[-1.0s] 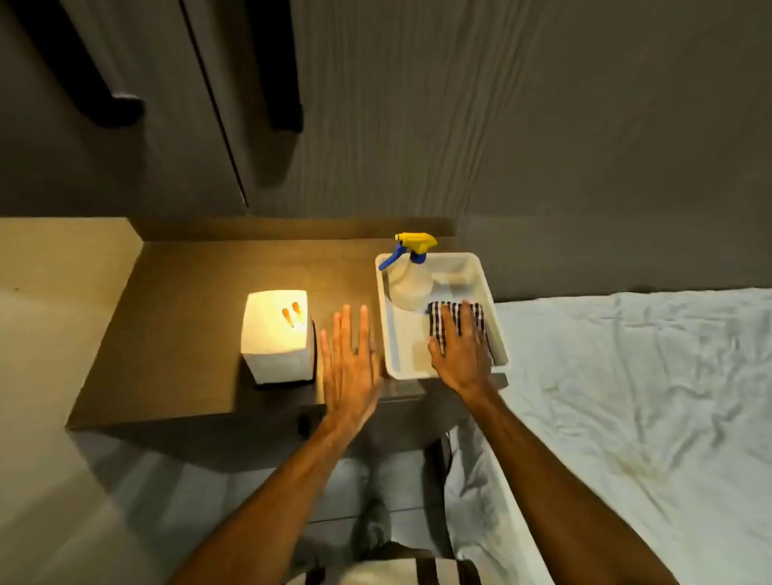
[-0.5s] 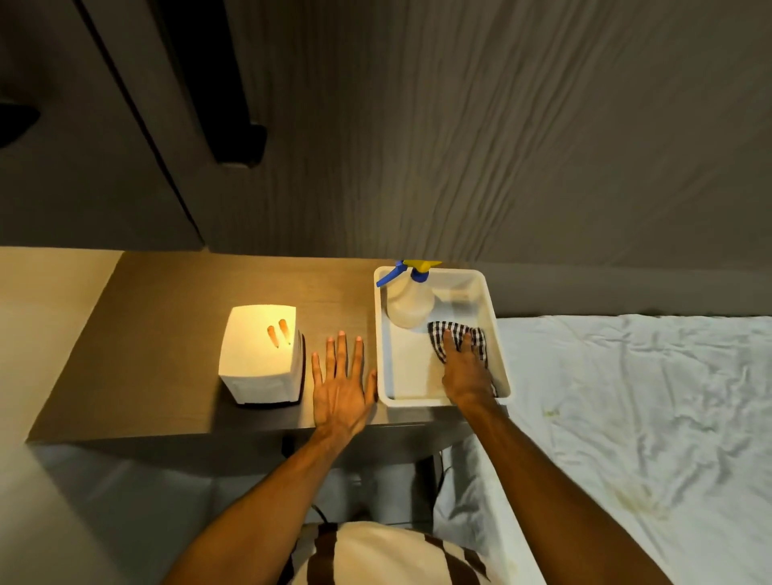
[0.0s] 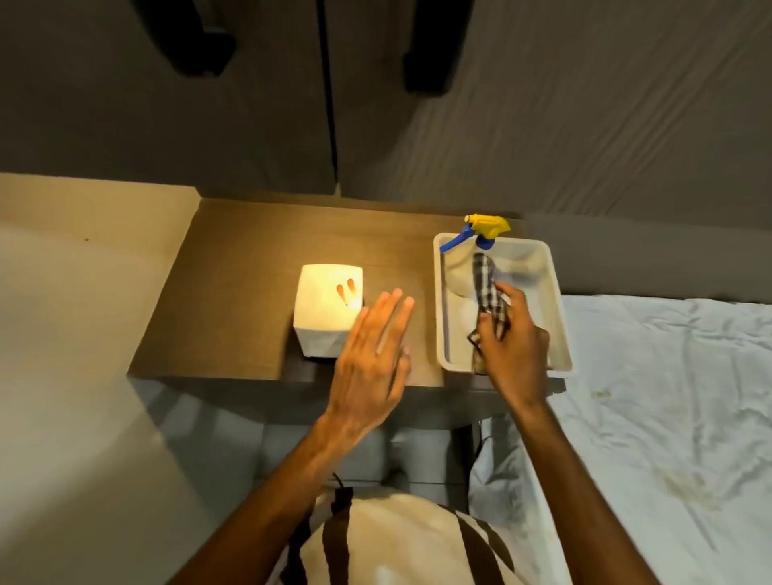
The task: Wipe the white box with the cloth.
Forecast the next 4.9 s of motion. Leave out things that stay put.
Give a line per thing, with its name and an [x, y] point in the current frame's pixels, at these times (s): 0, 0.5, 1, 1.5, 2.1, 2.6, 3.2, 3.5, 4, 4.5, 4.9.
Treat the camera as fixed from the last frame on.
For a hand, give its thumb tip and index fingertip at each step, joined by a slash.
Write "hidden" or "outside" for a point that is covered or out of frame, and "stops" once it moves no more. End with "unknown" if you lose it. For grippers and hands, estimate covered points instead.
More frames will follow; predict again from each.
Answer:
black and white checkered cloth: [487, 302] [330, 289] [337, 287] [337, 281] [349, 269] [355, 273] [349, 296] [353, 269] [352, 274] [401, 319] [380, 312]
left hand: [403, 343]/[401, 298] [309, 287]/[314, 261] [303, 287]/[311, 263] [304, 286]/[310, 261] [304, 284]/[309, 259] [305, 284]/[309, 260] [306, 286]/[309, 262] [311, 283]/[308, 262] [313, 284]/[310, 261] [352, 272]/[349, 252] [352, 274]/[349, 257]
right hand: [488, 312]/[499, 285] [313, 323]/[322, 290] [318, 316]/[327, 279] [320, 305]/[325, 271] [340, 282]/[349, 252] [340, 294]/[354, 258] [328, 322]/[338, 282] [340, 281]/[348, 252] [336, 303]/[342, 262] [416, 310]/[412, 298] [375, 320]/[377, 302]

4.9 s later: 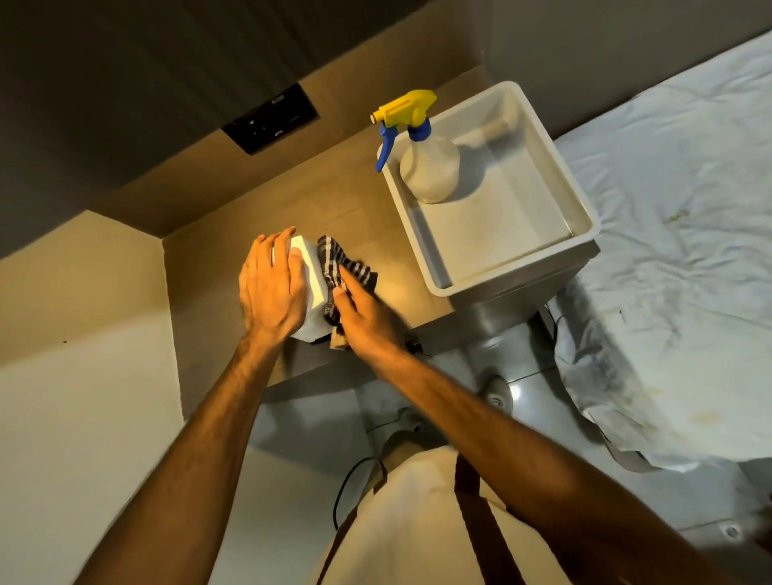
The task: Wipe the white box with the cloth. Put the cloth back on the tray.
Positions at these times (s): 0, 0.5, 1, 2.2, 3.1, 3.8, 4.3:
black and white checkered cloth: [339, 275] [332, 272] [337, 277] [313, 241] [309, 237] [384, 220] [506, 199]
left hand: [289, 253]/[285, 234] [289, 252]/[286, 235] [289, 254]/[285, 234] [289, 253]/[282, 230] [289, 254]/[283, 233] [284, 252]/[270, 224] [403, 260]/[379, 235]
right hand: [338, 286]/[337, 264] [327, 282]/[328, 258] [335, 289]/[335, 265] [317, 244]/[313, 235] [314, 242]/[310, 228] [400, 213]/[384, 192] [509, 219]/[503, 201]

